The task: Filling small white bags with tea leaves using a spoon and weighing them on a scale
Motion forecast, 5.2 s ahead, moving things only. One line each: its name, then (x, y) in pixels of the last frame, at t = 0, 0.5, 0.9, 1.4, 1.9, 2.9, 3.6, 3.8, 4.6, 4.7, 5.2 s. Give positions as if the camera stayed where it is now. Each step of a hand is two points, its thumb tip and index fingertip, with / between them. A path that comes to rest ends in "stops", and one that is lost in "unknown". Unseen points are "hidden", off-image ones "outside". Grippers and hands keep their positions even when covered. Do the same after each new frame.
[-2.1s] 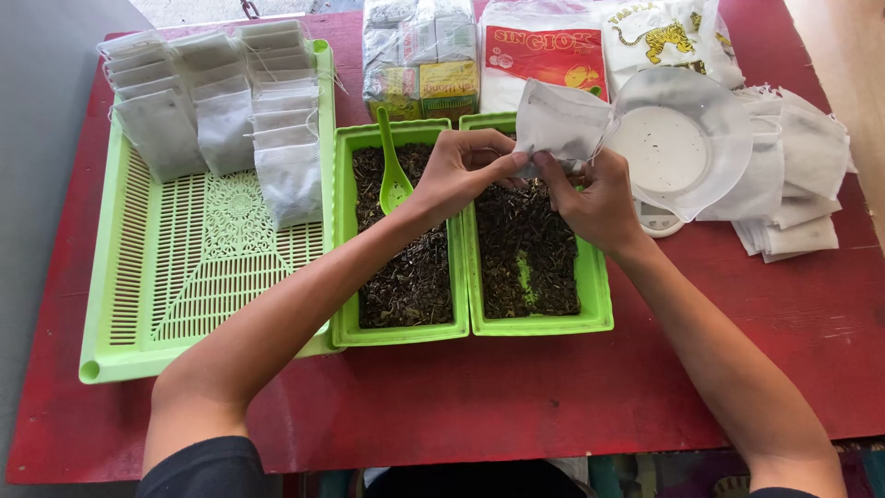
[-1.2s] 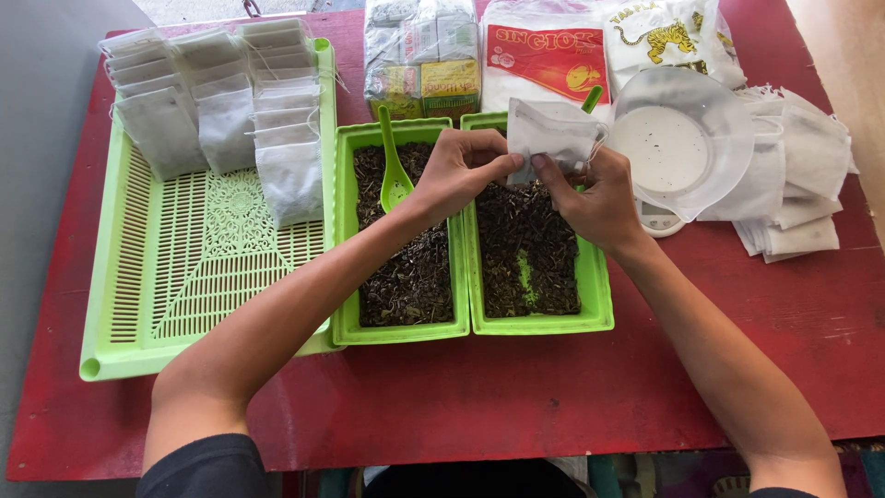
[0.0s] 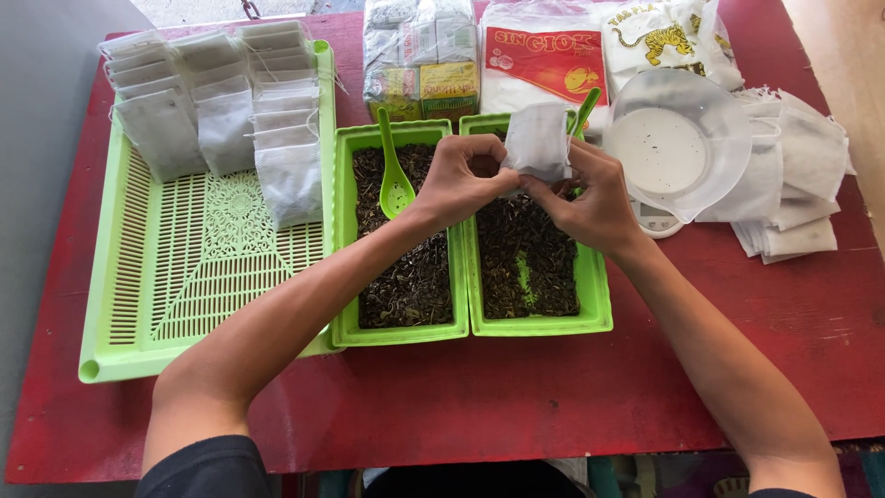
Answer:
small white drawstring tea bag: (538, 142) (535, 125) (536, 116) (535, 120) (555, 134) (543, 131) (525, 150) (526, 150) (523, 148) (526, 149) (516, 144)
left hand: (515, 176)/(505, 181) (506, 151)/(504, 157) (514, 138)/(520, 139) (513, 134)/(504, 141) (516, 147)/(525, 129) (520, 150)/(519, 147) (516, 146)/(514, 145) (514, 149)/(527, 134) (510, 146)/(516, 131) (506, 139)/(517, 129) (499, 134)/(499, 122)
right hand: (522, 179)/(534, 168) (537, 162)/(547, 160) (543, 153)/(554, 157) (545, 151)/(557, 152) (540, 163)/(551, 176) (536, 163)/(542, 139) (526, 171)/(550, 164) (545, 158)/(539, 125) (540, 162)/(544, 145) (547, 152)/(554, 149) (579, 132)/(581, 113)

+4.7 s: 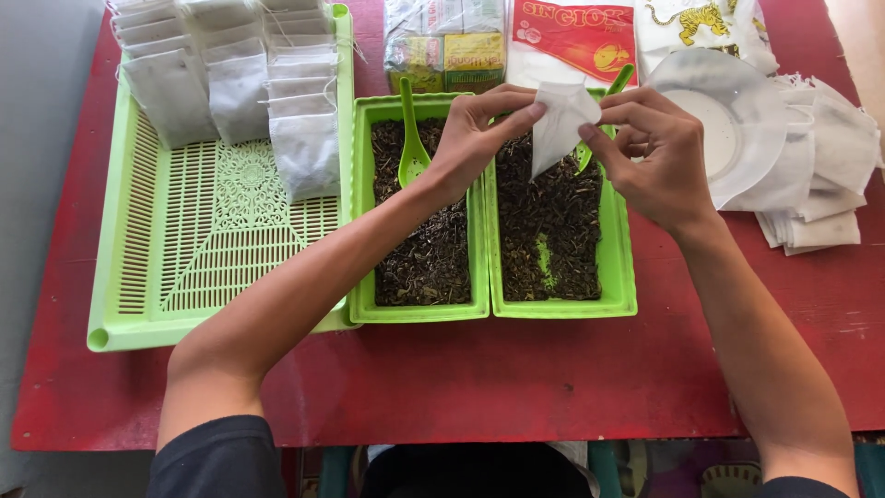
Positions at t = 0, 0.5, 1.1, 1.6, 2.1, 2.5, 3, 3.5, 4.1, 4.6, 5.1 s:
small white drawstring tea bag: (560, 125) (550, 119) (543, 119) (545, 120) (552, 119) (549, 118) (562, 129) (571, 135) (579, 151) stops
green plastic spoon: (596, 127) (596, 127) (594, 122) (614, 133) (639, 116) (646, 111) (671, 102) (723, 94) (706, 98) (683, 104) (649, 120)
left hand: (542, 112)/(552, 103) (532, 108)/(532, 95) (531, 99)/(528, 97) (532, 103)/(540, 86) (534, 106)/(543, 92) (531, 101)/(543, 91) (545, 122)/(548, 110) (556, 127)/(557, 113) (579, 141)/(581, 121) (578, 144)/(578, 122) (577, 135)/(578, 115)
right hand: (581, 128)/(589, 126) (616, 109)/(620, 89) (600, 113)/(626, 90) (613, 115)/(616, 104) (654, 87)/(656, 91) (672, 79)/(674, 83) (713, 54)/(714, 62) (785, 39)/(788, 39) (760, 41)/(756, 52) (718, 55)/(723, 65) (672, 95)/(678, 94)

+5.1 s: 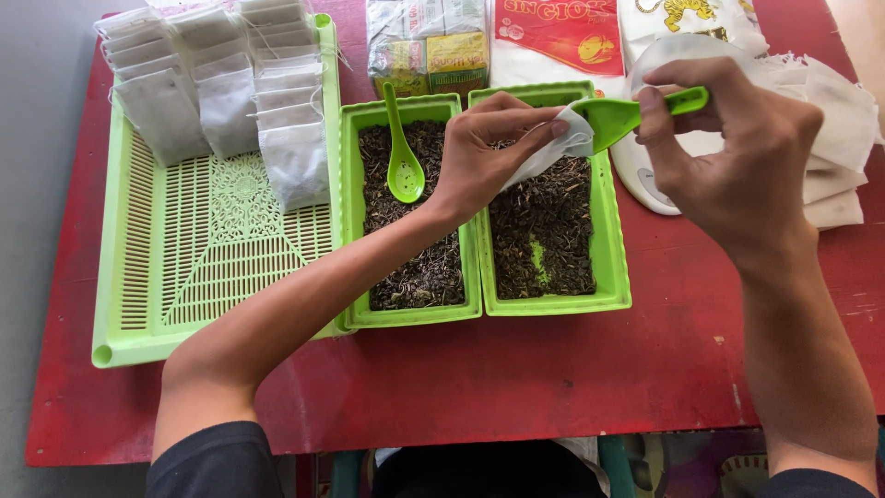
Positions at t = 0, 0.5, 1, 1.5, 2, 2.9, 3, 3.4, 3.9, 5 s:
small white drawstring tea bag: (556, 147) (537, 129) (536, 129) (544, 122) (538, 125) (539, 127) (537, 129) (536, 123) (531, 127) (551, 133)
green plastic spoon: (625, 113) (589, 93) (562, 73) (593, 64) (561, 72) (555, 83) (547, 92) (557, 88) (555, 91) (573, 79)
left hand: (559, 132)/(558, 111) (541, 104)/(531, 96) (546, 106)/(534, 106) (541, 104)/(530, 99) (547, 109)/(537, 105) (547, 109)/(532, 114) (541, 109)/(528, 111) (537, 115)/(522, 112) (533, 114)/(525, 105) (530, 107)/(526, 105)
right hand: (648, 86)/(655, 85) (600, 71)/(604, 70) (557, 66)/(552, 46) outside/(620, 23) (552, 65)/(546, 37) (539, 86)/(528, 57) (533, 97)/(517, 58) (543, 90)/(537, 60) (547, 76)/(551, 47) (569, 46)/(573, 22)

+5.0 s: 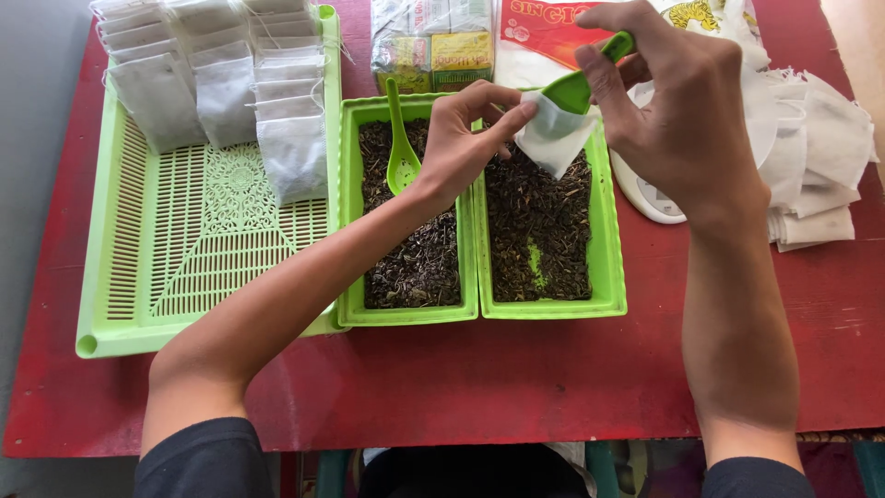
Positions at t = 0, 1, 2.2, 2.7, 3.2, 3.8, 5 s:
small white drawstring tea bag: (555, 136) (530, 104) (531, 91) (525, 105) (511, 70) (493, 70) (489, 70)
green plastic spoon: (581, 82) (583, 159) (562, 160) (575, 153) (595, 112) (544, 145) (506, 149)
left hand: (534, 108)/(530, 106) (510, 78)/(511, 58) (537, 105)/(501, 72) (519, 92)/(513, 73) (494, 65)/(492, 50) (470, 48)/(475, 45) (468, 49)/(470, 46)
right hand: (579, 48)/(584, 23) (549, 109)/(562, 109) (534, 104)/(551, 103) (553, 96)/(557, 81) (589, 96)/(594, 42) (538, 137)/(543, 115) (498, 161)/(495, 132)

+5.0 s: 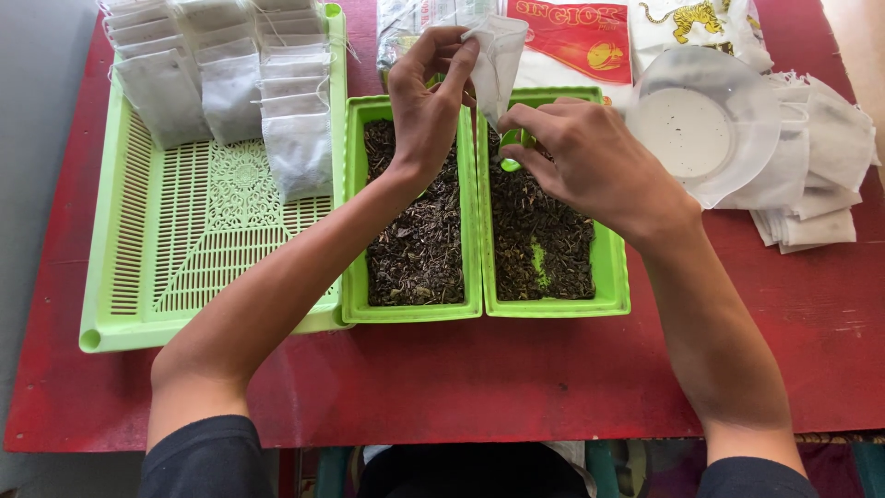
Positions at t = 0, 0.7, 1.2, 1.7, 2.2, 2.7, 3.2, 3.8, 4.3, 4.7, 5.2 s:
small white drawstring tea bag: (495, 68) (503, 72) (521, 82) (537, 117) (531, 131) (535, 120) (525, 98) (516, 83) stops
green plastic spoon: (512, 147) (535, 140) (579, 119) (654, 48) (621, 61) (590, 66) (638, 36) (605, 179) (560, 136) (592, 92) (563, 109)
left hand: (474, 47)/(476, 44) (481, 51)/(483, 50) (514, 75)/(507, 63) (535, 98)/(526, 98) (542, 105)/(539, 96) (540, 100)/(531, 98) (523, 82)/(517, 79) (502, 62)/(500, 60) (499, 62)/(497, 64) (497, 61)/(496, 61) (505, 66)/(503, 64)
right hand: (503, 158)/(501, 130) (543, 128)/(544, 124) (588, 96)/(591, 95) (695, 5)/(722, 34) (641, 23)/(652, 34) (596, 53)/(610, 54) (666, 8)/(694, 46) (601, 156)/(587, 149) (556, 107)/(548, 92) (602, 73)/(589, 56) (566, 121)/(540, 109)

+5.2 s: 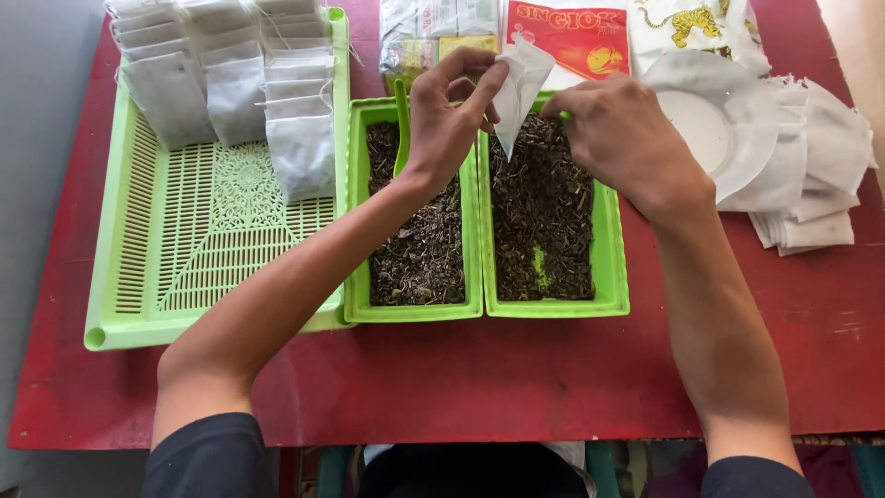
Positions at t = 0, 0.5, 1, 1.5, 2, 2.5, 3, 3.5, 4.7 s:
small white drawstring tea bag: (517, 91) (516, 91) (517, 93) (517, 97) (516, 99) (518, 99) (519, 100) (522, 100) (534, 115)
green plastic spoon: (563, 113) (578, 113) (593, 103) (583, 97) (578, 113) (579, 112) (580, 110) (571, 115) (636, 49)
left hand: (505, 72)/(503, 70) (504, 71)/(502, 68) (505, 73)/(503, 72) (505, 73)/(503, 75) (506, 75)/(504, 76) (508, 77)/(508, 78) (509, 78)/(509, 79) (512, 81)/(512, 82) (531, 95)/(525, 89)
right hand: (565, 125)/(540, 113) (581, 95)/(569, 84) (606, 80)/(592, 62) (597, 75)/(585, 63) (588, 87)/(576, 75) (589, 88)/(587, 89) (591, 86)/(589, 84) (583, 89)/(583, 87) (676, 2)/(679, 11)

